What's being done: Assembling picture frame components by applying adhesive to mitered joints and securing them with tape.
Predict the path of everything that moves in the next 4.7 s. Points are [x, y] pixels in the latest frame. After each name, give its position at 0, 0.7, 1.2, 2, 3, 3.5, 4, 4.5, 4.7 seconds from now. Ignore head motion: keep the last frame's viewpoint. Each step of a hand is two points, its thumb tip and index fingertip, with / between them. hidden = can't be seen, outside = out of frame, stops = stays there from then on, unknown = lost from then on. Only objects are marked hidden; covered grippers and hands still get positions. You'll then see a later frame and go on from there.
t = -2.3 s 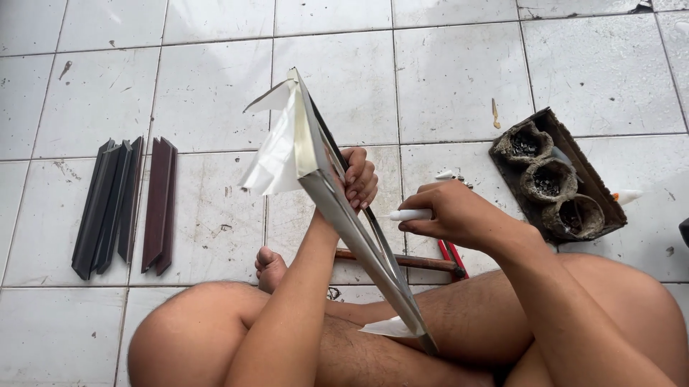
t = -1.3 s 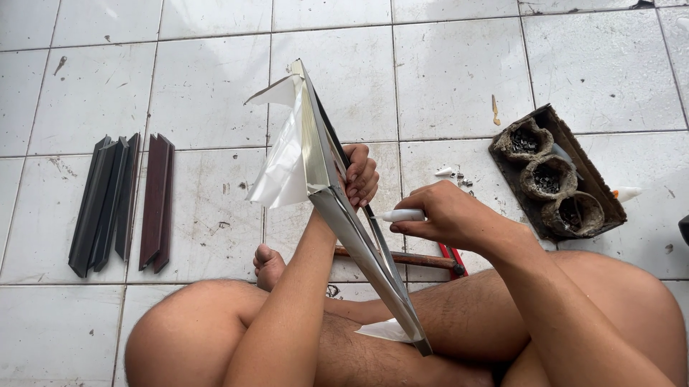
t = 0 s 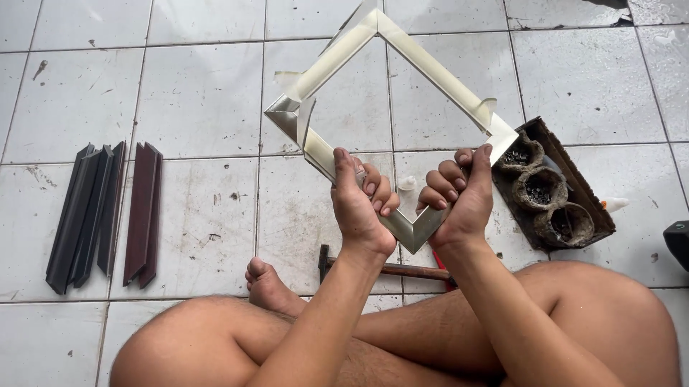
silver picture frame: [390, 127] [380, 127] [375, 130] [374, 131] [374, 130] [374, 131] [374, 131] [377, 134] [387, 118]
left hand: [330, 146]/[354, 174] [330, 155]/[349, 181] [329, 159]/[346, 181] [331, 162]/[347, 181] [331, 162]/[347, 182] [331, 161]/[346, 181] [332, 161]/[347, 181] [322, 160]/[347, 172] [330, 159]/[336, 153]
right hand: [494, 145]/[471, 163] [476, 140]/[453, 158] [469, 146]/[446, 163] [465, 149]/[444, 165] [466, 150]/[444, 165] [468, 150]/[443, 165] [467, 153]/[444, 165] [476, 154]/[452, 163] [493, 138]/[460, 140]

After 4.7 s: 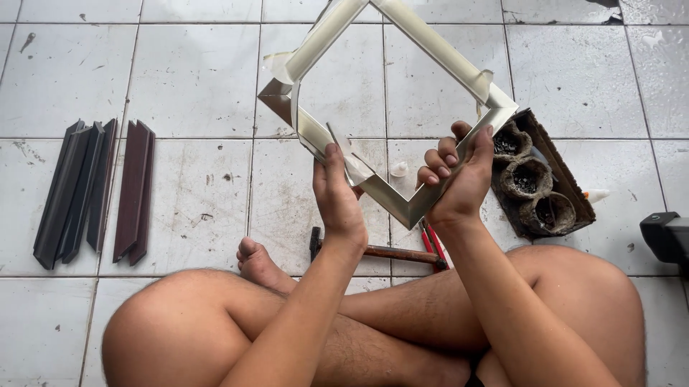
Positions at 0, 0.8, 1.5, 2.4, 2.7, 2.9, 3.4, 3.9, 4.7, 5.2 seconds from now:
silver picture frame: [388, 102] outside outside outside outside outside outside outside outside hidden
bunch of maroon and dark frame strips: [129, 191] [129, 191] [129, 191] [129, 191] [129, 191] [129, 191] [129, 191] [146, 177] [279, 176] [275, 175]
left hand: [329, 143]/[335, 138] outside outside [308, 172]/[308, 194] [388, 197]/[374, 202] [363, 216]/[356, 218] [257, 148]/[242, 138] [186, 191]/[124, 174] [298, 168]/[246, 178] [311, 204]/[327, 204]
right hand: [493, 126]/[461, 128] outside outside/[21, 386] [369, 201]/[354, 199] [384, 195]/[383, 195] [376, 210]/[379, 210] [369, 226]/[380, 232] [367, 229]/[377, 233] [376, 257]/[376, 249] [372, 212]/[376, 213]

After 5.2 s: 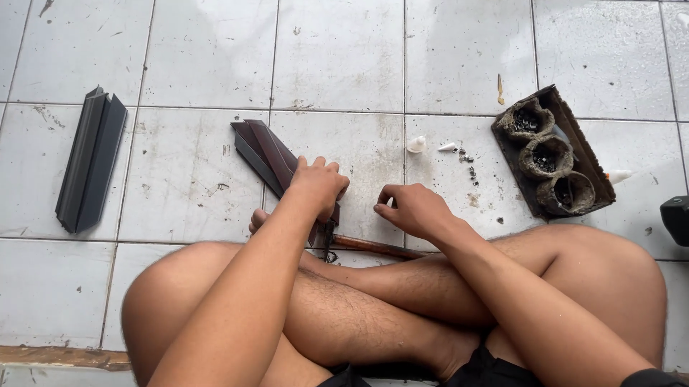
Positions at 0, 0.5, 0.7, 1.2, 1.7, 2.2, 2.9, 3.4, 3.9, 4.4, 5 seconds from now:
maroon mitered frame strip: [273, 153] [312, 184] [317, 188] [325, 175] [316, 176] [316, 171] [307, 167] [302, 159] [286, 157] stops
maroon mitered frame strip: hidden [254, 206] [254, 206] [254, 206] [254, 206] [254, 206] [254, 206] [255, 213] [323, 183] [336, 125] [331, 110]
bunch of maroon and dark frame strips: [282, 172] [249, 208] stops
left hand: [318, 203]/[335, 203] [365, 194]/[363, 191] [378, 162]/[369, 170] [358, 166]/[355, 176] [360, 169]/[353, 181] [365, 169]/[358, 169] [334, 174]/[349, 162] [330, 164]/[344, 142] [345, 172]/[330, 189] [343, 128]/[345, 121] [340, 122]/[334, 103]
right hand: [382, 212]/[386, 213] [382, 173]/[377, 183] [394, 162]/[387, 165] [404, 167]/[405, 160] [395, 172]/[399, 165] [392, 172]/[408, 163] [367, 189]/[369, 171] [311, 237]/[324, 220] [381, 171]/[381, 166] [374, 177]/[369, 171] [356, 187]/[358, 177]

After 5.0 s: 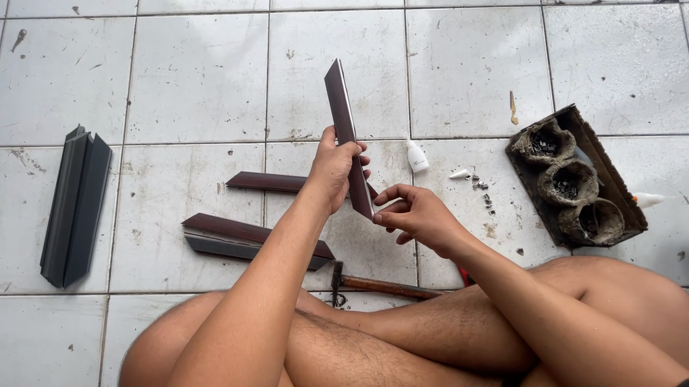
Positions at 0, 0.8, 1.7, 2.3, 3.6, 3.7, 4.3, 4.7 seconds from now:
maroon mitered frame strip: [299, 185] [299, 185] [299, 185] [309, 210] stops
maroon mitered frame strip: [349, 140] [358, 148] [366, 117] [372, 139] [396, 128] [394, 133] [386, 135] [383, 137]
left hand: [357, 150]/[348, 128] [365, 163]/[352, 136] [349, 136]/[351, 133] [351, 220]/[355, 202] [365, 218]/[367, 198] [365, 210]/[367, 196] [369, 207]/[371, 198] [376, 210]/[372, 200]
right hand: [378, 220]/[378, 206] [377, 194]/[385, 191] [386, 180]/[379, 187] [392, 200]/[399, 192] [400, 188]/[401, 189] [400, 193]/[402, 194] [399, 195]/[402, 201] [398, 194]/[403, 207]

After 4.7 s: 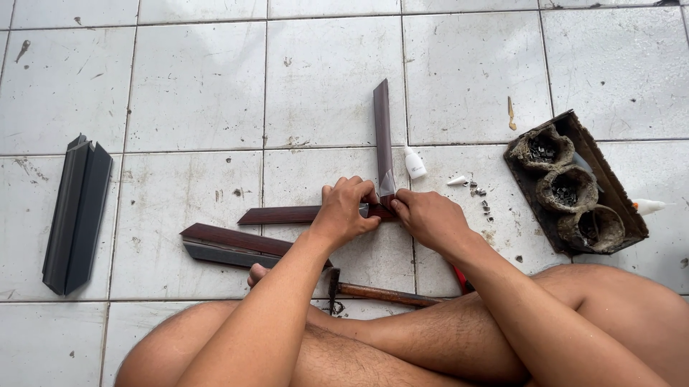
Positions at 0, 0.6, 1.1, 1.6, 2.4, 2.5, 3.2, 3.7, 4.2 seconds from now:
small white glue bottle: [415, 164] [415, 164] [415, 164] [415, 164] [415, 164] [418, 166] [447, 196] [437, 179] [430, 179]
maroon mitered frame strip: [383, 144] [383, 145] [382, 145] [379, 143] [375, 141] [374, 142] [368, 135] stops
left hand: [377, 218]/[373, 207] [379, 220]/[372, 207] [382, 218]/[372, 206] [381, 217]/[372, 205] [381, 214]/[389, 195] [382, 212]/[390, 193] [383, 207]/[390, 189] stops
right hand: [398, 202]/[403, 215] [395, 202]/[402, 217] [393, 201]/[402, 216] [393, 199]/[401, 212] [406, 208]/[412, 222] [421, 187]/[428, 196] [437, 205]/[451, 196] [435, 186]/[440, 171] [448, 192]/[460, 171]

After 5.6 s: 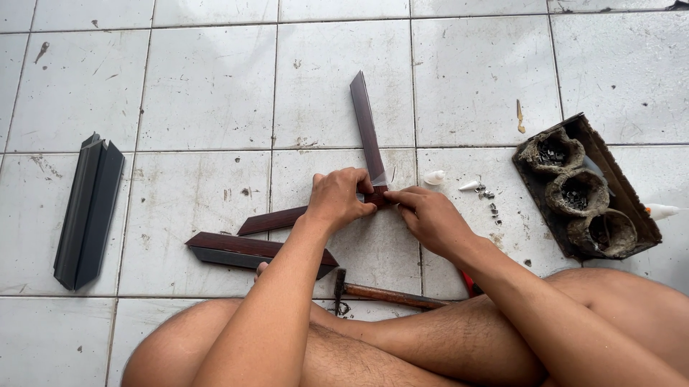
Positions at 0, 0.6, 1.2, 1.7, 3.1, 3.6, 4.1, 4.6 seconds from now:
left hand: [372, 206]/[370, 196] [373, 207]/[368, 197] [374, 206]/[370, 194] [377, 204]/[367, 191] [375, 202]/[367, 190] [378, 203]/[387, 178] stops
right hand: [403, 209]/[385, 198] [399, 211]/[388, 203] [402, 206]/[390, 189] [401, 207]/[391, 189] [397, 211]/[385, 194] [396, 212]/[387, 196] [407, 201]/[402, 182] [407, 199]/[401, 178]

